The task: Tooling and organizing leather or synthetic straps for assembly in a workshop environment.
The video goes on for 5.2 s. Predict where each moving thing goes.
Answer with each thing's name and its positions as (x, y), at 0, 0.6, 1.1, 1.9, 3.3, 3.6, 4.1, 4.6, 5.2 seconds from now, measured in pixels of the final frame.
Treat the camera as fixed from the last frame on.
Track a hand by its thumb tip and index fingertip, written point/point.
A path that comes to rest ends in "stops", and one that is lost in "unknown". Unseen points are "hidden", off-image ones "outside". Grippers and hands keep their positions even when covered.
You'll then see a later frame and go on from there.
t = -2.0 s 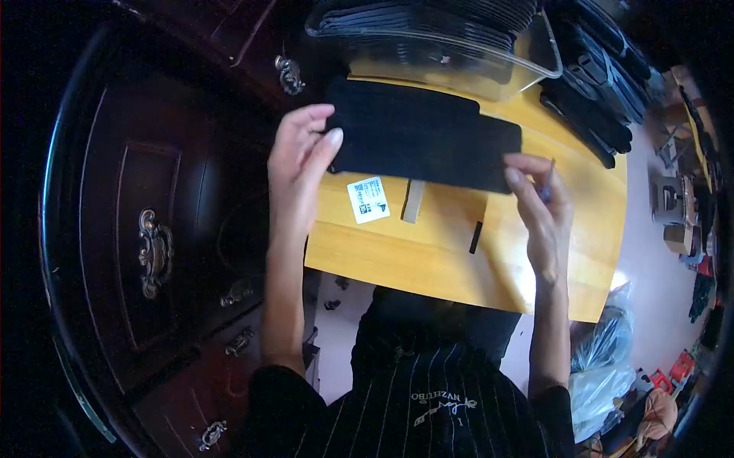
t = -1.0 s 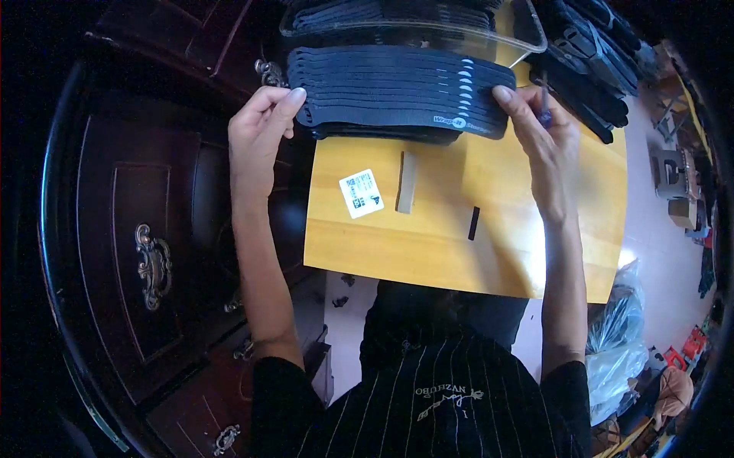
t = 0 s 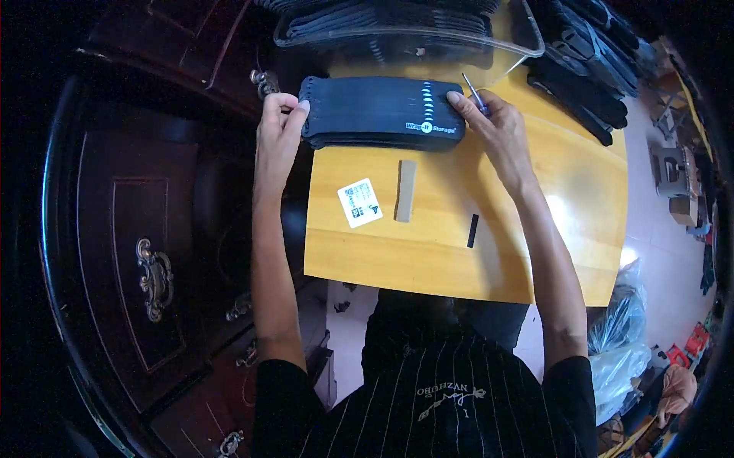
small purple-handled metal tool: (477, 98) (472, 114) (612, 152) (596, 144) (608, 323) (584, 340) (568, 345) (595, 360) (544, 378)
narrow bundle of gray straps: (573, 112) (573, 112) (573, 112) (576, 126) (547, 275) (537, 320) (520, 334) (519, 355) (470, 346)
left hand: (304, 104)/(299, 106) (295, 108)/(299, 94) (293, 151)/(285, 122) (589, 123)/(600, 108) (566, 301)/(560, 284) (547, 339)/(546, 319) (518, 344)/(530, 325) (520, 367)/(531, 340) (522, 357)/(530, 335)
right hand: (454, 98)/(467, 115) (456, 110)/(467, 123) (601, 141)/(617, 148) (588, 143)/(596, 144) (600, 309)/(609, 283) (575, 338)/(571, 313) (562, 348)/(549, 334) (588, 354)/(577, 339) (536, 365)/(557, 349)

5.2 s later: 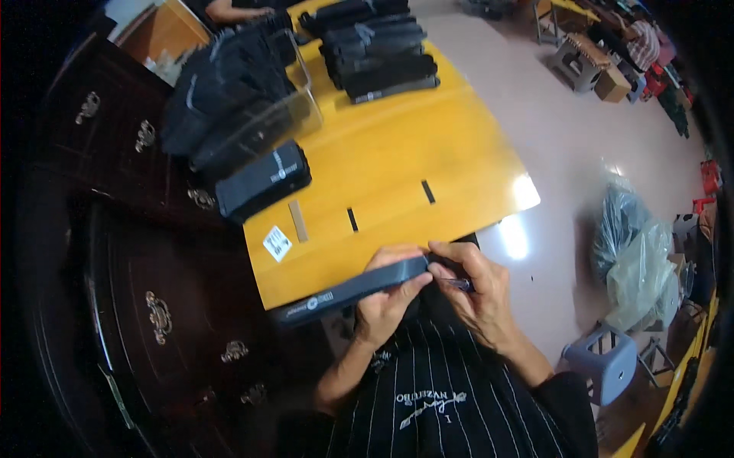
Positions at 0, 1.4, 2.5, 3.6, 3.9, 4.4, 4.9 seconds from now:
small purple-handled metal tool: (456, 283) (431, 237) (434, 238) (436, 240) (439, 241) (445, 236) (443, 233)
narrow bundle of gray straps: (361, 287) (373, 244) (378, 249) (391, 282) (389, 286) (402, 279) (393, 297)
left hand: (428, 279)/(417, 256) (415, 236)/(405, 221) (417, 239)/(404, 221) (419, 245)/(414, 224) (415, 252)/(410, 232) (431, 246)/(424, 227) (423, 260)/(417, 242)
right hand: (437, 275)/(439, 248) (439, 244)/(436, 238) (445, 242)/(435, 241) (439, 249)/(432, 245) (440, 248)/(440, 237) (449, 243)/(448, 234) (448, 236)/(446, 228)

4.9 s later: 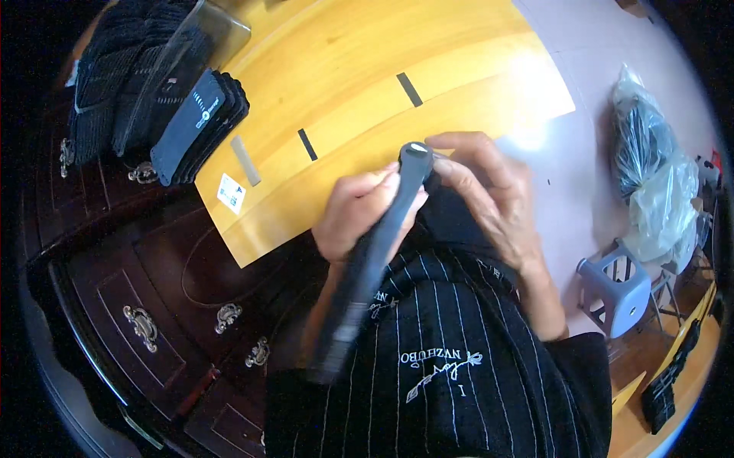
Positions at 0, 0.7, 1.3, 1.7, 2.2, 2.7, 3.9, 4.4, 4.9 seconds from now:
small purple-handled metal tool: (436, 157) (444, 181) (432, 121) (460, 163) (611, 3) outside (460, 99) (420, 171) (424, 167)
narrow bundle of gray straps: (369, 258) (344, 203) (334, 162) (336, 124) (436, 172) (351, 111) (290, 144) (307, 174) (311, 176)
single gray strap with logo: hidden (344, 197) (330, 160) (324, 118) outside outside outside stops
left hand: (409, 194)/(396, 174) (442, 205)/(429, 190) (421, 198)/(429, 190) (360, 153)/(400, 172) (431, 239)/(443, 256) (364, 162)/(404, 154) (339, 143)/(341, 114) (371, 167)/(360, 127) (376, 165)/(362, 126)
right hand: (444, 163)/(440, 147) (459, 187)/(448, 181) (446, 129)/(435, 114) (424, 210)/(426, 111) outside outside (474, 108)/(468, 109) (436, 190)/(439, 176) (445, 184)/(445, 172)

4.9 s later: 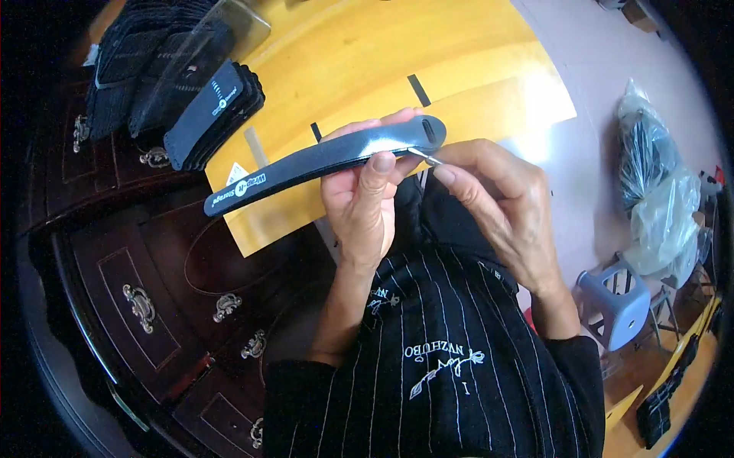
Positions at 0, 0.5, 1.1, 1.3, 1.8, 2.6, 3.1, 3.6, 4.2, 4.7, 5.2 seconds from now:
small purple-handled metal tool: (429, 158) (427, 156) (411, 145) (403, 144) (405, 137) (413, 148) (479, 131) (484, 50) (482, 2) (435, 8) (443, 8)
narrow bundle of gray straps: (323, 160) (325, 198) (374, 248) (368, 249) (346, 245) (328, 169) (325, 124) (461, 168) (376, 104) (349, 109) (322, 121)
single gray strap with logo: hidden hidden hidden hidden hidden (332, 165) (329, 123) (495, 35) (508, 1) outside outside
left hand: (384, 153)/(374, 119) (398, 166)/(366, 130) (410, 168)/(379, 154) (403, 170)/(375, 152) (392, 179)/(365, 160) (423, 178)/(424, 164) (355, 157)/(390, 162) (443, 232)/(455, 254) (391, 167)/(421, 175) (362, 161)/(393, 165) (340, 162)/(384, 152)
right hand: (447, 173)/(448, 165) (443, 170)/(439, 161) (419, 159)/(418, 144) (420, 148)/(414, 132) (418, 146)/(411, 130) (438, 151)/(430, 144) (453, 153)/(447, 109) outside (492, 9)/(498, 9) (442, 14)/(445, 7) (429, 13)/(444, 1)

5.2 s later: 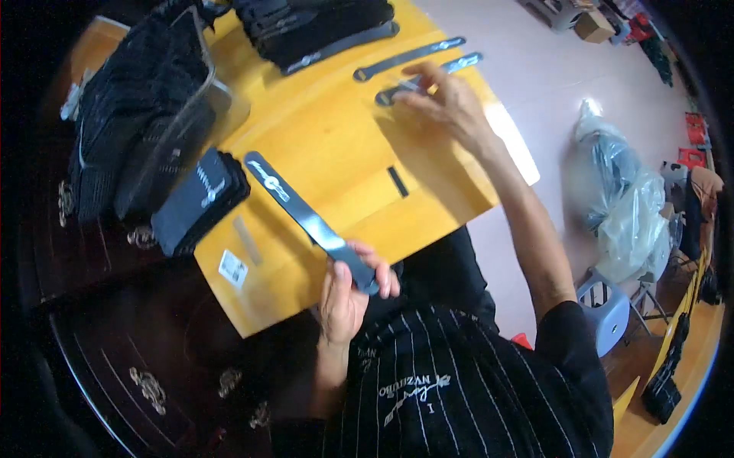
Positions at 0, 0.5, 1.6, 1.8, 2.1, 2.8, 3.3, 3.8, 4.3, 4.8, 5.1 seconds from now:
small purple-handled metal tool: (413, 87) (410, 269) (397, 276) (397, 274) (391, 269) (376, 257) (378, 250) (385, 257) (391, 248) (394, 267) (403, 274)
narrow bundle of gray straps: (312, 224) (296, 271) (311, 296) (310, 305) (322, 341) (366, 347) (359, 342) (345, 348) (376, 342) (312, 261) (314, 267)
left hand: (333, 264)/(369, 248) (340, 270)/(339, 229) (363, 284)/(350, 245) (368, 280)/(347, 247) (380, 278)/(348, 263) (370, 268)/(355, 274) (374, 269)/(361, 269) (380, 275)/(353, 266) (385, 274)/(380, 275) (336, 271)/(349, 241) (378, 278)/(378, 253)
right hand: (400, 95)/(412, 78) (416, 284)/(419, 268) (411, 288)/(406, 277) (409, 286)/(400, 278) (406, 281)/(399, 264) (386, 265)/(373, 267) (389, 259)/(379, 244) (397, 267)/(381, 249) (400, 259)/(387, 241) (405, 274)/(396, 260) (419, 278)/(406, 267)

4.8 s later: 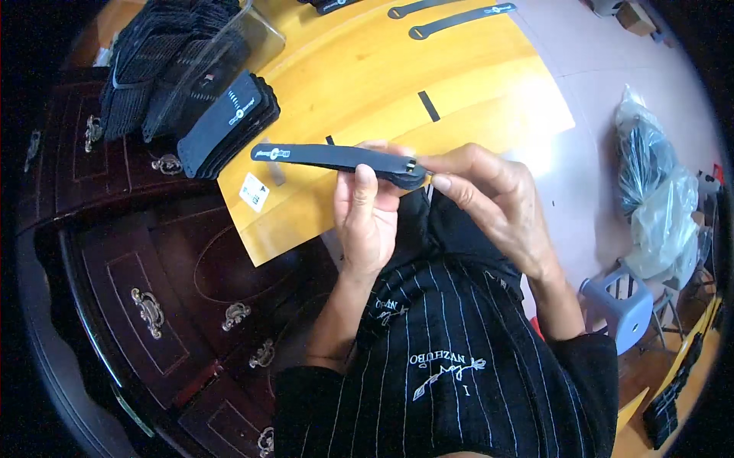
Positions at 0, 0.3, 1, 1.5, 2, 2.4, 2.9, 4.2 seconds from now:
small purple-handled metal tool: (427, 173) (437, 179) (451, 144) (465, 95) (473, 65) (477, 50) (478, 66) (433, 183)
narrow bundle of gray straps: (338, 160) (340, 167) (365, 126) (439, 181) (417, 138) (393, 115) (365, 129) (342, 181)
single gray strap with logo: (338, 155) (344, 162) (370, 129) (446, 104) (603, 26) (513, 39) (493, 40) (486, 45)
left hand: (363, 170)/(381, 146) (409, 182)/(410, 162) (386, 172)/(414, 182) (440, 207)/(451, 233) (413, 198)/(434, 224) (383, 163)/(432, 170) (378, 170)/(419, 169) (394, 177)/(383, 147)
right hand: (439, 181)/(429, 168) (454, 184)/(440, 174) (470, 156)/(457, 132) (436, 108)/(440, 113) (577, 33)/(584, 39) (487, 58)/(493, 55) (484, 71)/(481, 53) (448, 196)/(449, 188)

